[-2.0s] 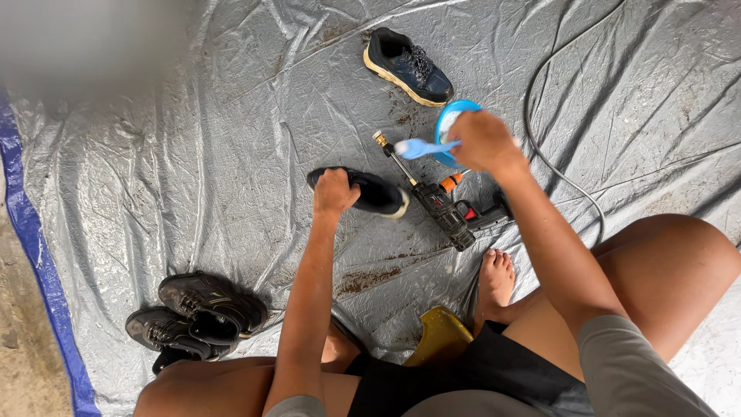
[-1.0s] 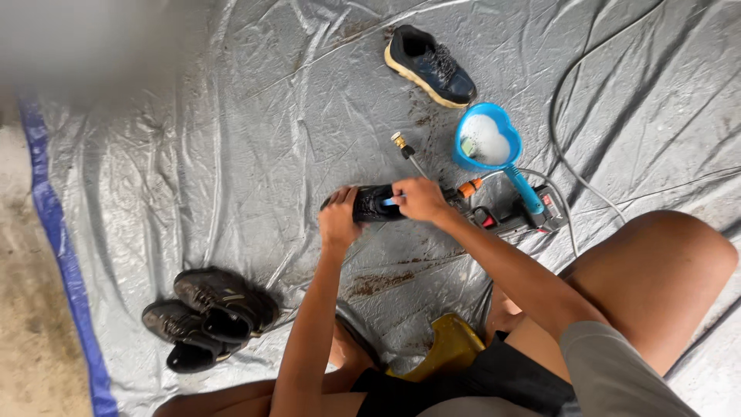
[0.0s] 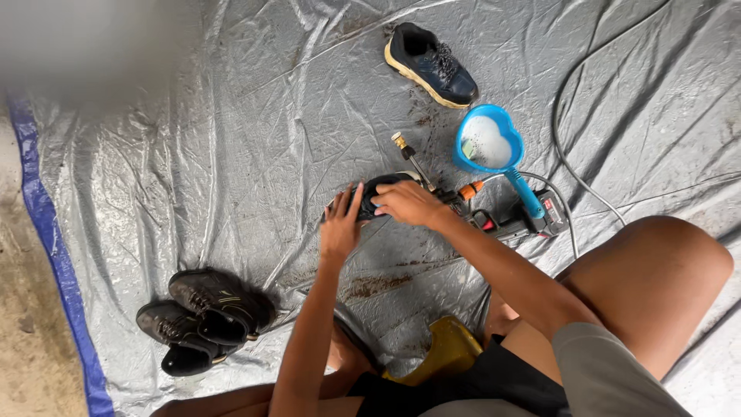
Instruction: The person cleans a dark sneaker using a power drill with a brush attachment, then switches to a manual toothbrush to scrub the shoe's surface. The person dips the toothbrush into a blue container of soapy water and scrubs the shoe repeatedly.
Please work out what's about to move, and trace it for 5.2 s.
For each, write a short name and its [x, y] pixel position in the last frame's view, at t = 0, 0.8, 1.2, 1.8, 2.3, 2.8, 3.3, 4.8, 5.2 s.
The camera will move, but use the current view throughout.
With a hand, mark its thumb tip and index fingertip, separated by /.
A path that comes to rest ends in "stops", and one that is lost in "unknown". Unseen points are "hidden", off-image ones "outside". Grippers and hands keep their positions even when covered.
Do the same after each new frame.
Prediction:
light blue scrubbing brush: [381, 208] [397, 194] [398, 182] [394, 184] [395, 185] [396, 187] hidden [416, 199] [414, 191]
left hand: [367, 221]/[361, 183] [368, 220]/[368, 185] [369, 220]/[370, 185] [370, 218]/[370, 183] [369, 216]/[367, 181] [368, 221]/[367, 186] [367, 220]/[366, 184] [369, 218]/[366, 182] [396, 212]/[382, 196]
right hand: [374, 212]/[374, 210] [406, 194]/[403, 194] [406, 178]/[403, 182] [409, 190]/[408, 185] [386, 209]/[384, 203] [407, 187]/[401, 182] [384, 213]/[376, 201] [437, 182]/[440, 186] [433, 191]/[436, 183]

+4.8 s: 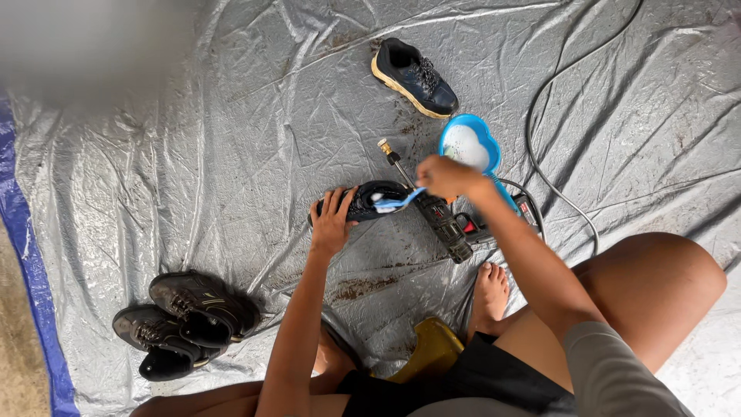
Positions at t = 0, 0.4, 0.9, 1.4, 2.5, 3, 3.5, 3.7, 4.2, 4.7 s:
light blue scrubbing brush: [402, 202] [400, 195] [477, 150] [476, 140] [396, 188] [374, 207] [394, 189] [383, 200] [385, 197] [393, 195]
left hand: [356, 221]/[354, 186] [382, 214]/[369, 199] [368, 197]/[365, 189] [366, 201]/[370, 199] [358, 228]/[346, 180] [358, 225]/[350, 189] [360, 226]/[354, 189] [361, 224]/[355, 186] [358, 224]/[353, 187] [355, 218]/[353, 182]
right hand: [421, 185]/[425, 189] [418, 194]/[421, 186] [504, 141]/[506, 141] [499, 140]/[495, 140] [403, 185]/[398, 182] [383, 219]/[366, 207] [399, 190]/[395, 185] [380, 206]/[375, 201] [389, 201]/[385, 195] [390, 197]/[384, 196]

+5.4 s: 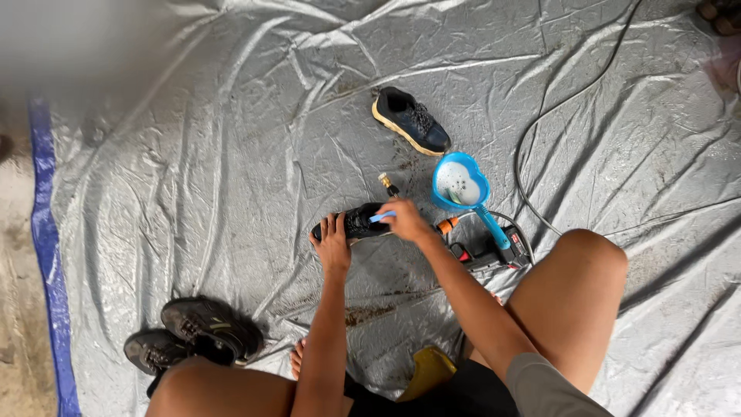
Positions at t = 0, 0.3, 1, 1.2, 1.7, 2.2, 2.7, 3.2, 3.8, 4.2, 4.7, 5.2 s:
light blue scrubbing brush: [382, 217] [383, 218] [379, 217] [384, 213] [373, 222] [384, 211] [379, 221] [390, 210] [393, 214] [395, 214] [460, 181] [416, 213]
left hand: [355, 240]/[343, 214] [356, 241]/[346, 210] [357, 236]/[349, 210] [357, 238]/[349, 210] [358, 236]/[349, 209] [357, 237]/[351, 209] [357, 237]/[351, 208] [357, 239]/[350, 211] [356, 239]/[351, 212] [356, 240]/[350, 212] [361, 241]/[358, 208] [363, 239]/[355, 208]
right hand: [378, 219]/[377, 216] [382, 224]/[376, 217] [391, 226]/[381, 220] [390, 216]/[384, 211] [376, 228]/[369, 225] [385, 210]/[386, 208] [370, 224]/[368, 222] [399, 209]/[396, 206] [402, 208]/[403, 207] [412, 207]/[409, 208] [468, 193]/[467, 190] [433, 199]/[431, 198]

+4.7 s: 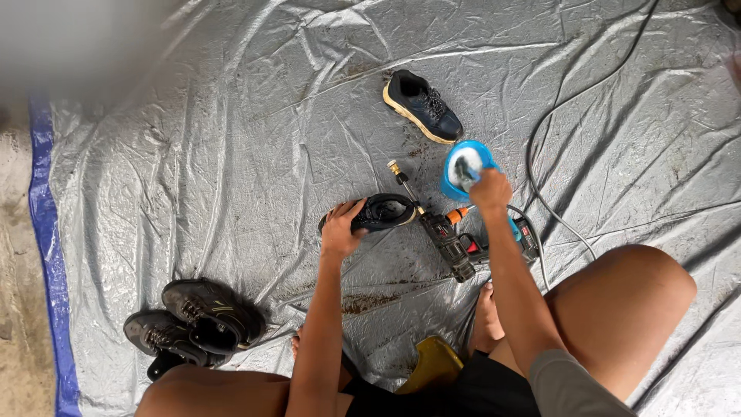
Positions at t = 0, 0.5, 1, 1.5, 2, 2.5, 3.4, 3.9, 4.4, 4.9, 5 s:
light blue scrubbing brush: [471, 173] [425, 203] [410, 206] [395, 209] [395, 209] [395, 209] [386, 213] [391, 215] [394, 212] stops
right hand: [479, 185]/[478, 182] [444, 190]/[442, 188] [384, 224]/[377, 223] [398, 209]/[396, 205] [375, 224]/[376, 223] [402, 208]/[397, 206] [389, 217]/[390, 217] [398, 219]/[397, 216] [374, 228]/[379, 227] [409, 208]/[404, 205] [379, 230]/[377, 222]

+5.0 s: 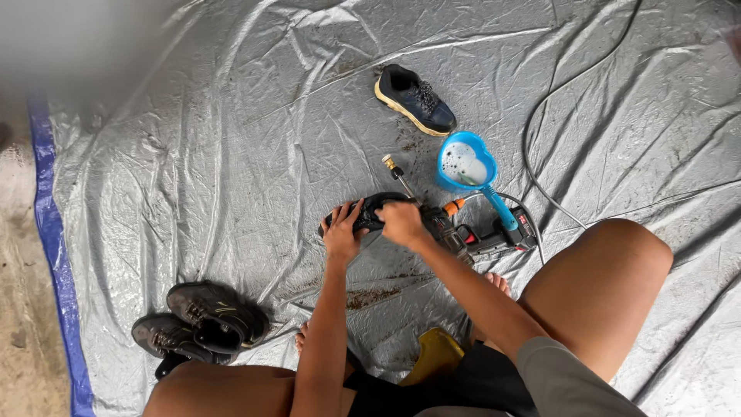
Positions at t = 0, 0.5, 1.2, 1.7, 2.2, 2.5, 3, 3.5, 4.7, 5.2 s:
light blue scrubbing brush: [396, 204] [396, 209] [470, 171] [466, 165] [388, 194] [396, 212] [389, 222] [391, 222] hidden [398, 206]
right hand: [379, 226]/[376, 218] [408, 203]/[405, 204] [499, 168]/[492, 167] [489, 170]/[483, 164] [410, 190]/[407, 189] [401, 212]/[399, 209] [379, 229]/[380, 222] [385, 228]/[380, 222] [376, 225]/[372, 223] [412, 205]/[406, 202]

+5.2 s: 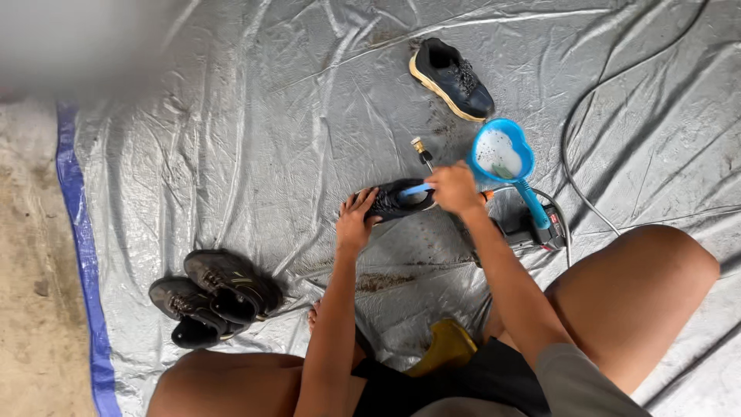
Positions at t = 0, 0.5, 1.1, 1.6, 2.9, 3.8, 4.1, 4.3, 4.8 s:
dark sneaker with cream sole: [389, 200] [387, 201] [364, 187] [378, 194] [373, 181] [374, 181] [373, 179] [373, 183] [371, 186]
light blue scrubbing brush: [417, 189] [405, 206] [403, 200] [420, 194] [418, 195] [410, 199] [420, 189] [399, 205] [416, 198]
black cordless pressure washer gun: [470, 232] [470, 232] [470, 232] [470, 232] [486, 225] [501, 225] stops
left hand: [380, 217]/[378, 187] [382, 220]/[378, 188] [373, 218]/[374, 184] [389, 224]/[398, 192] [360, 191]/[394, 180] [379, 214]/[395, 180] [390, 203]/[386, 161] [392, 206]/[389, 171] [358, 205]/[384, 176]
right hand: [432, 189]/[426, 185] [407, 209]/[403, 204] [412, 203]/[403, 199] [433, 194]/[427, 191] [448, 216]/[451, 193] [415, 203]/[418, 183] [417, 190]/[420, 188] [394, 207]/[390, 202] [430, 197]/[430, 193]

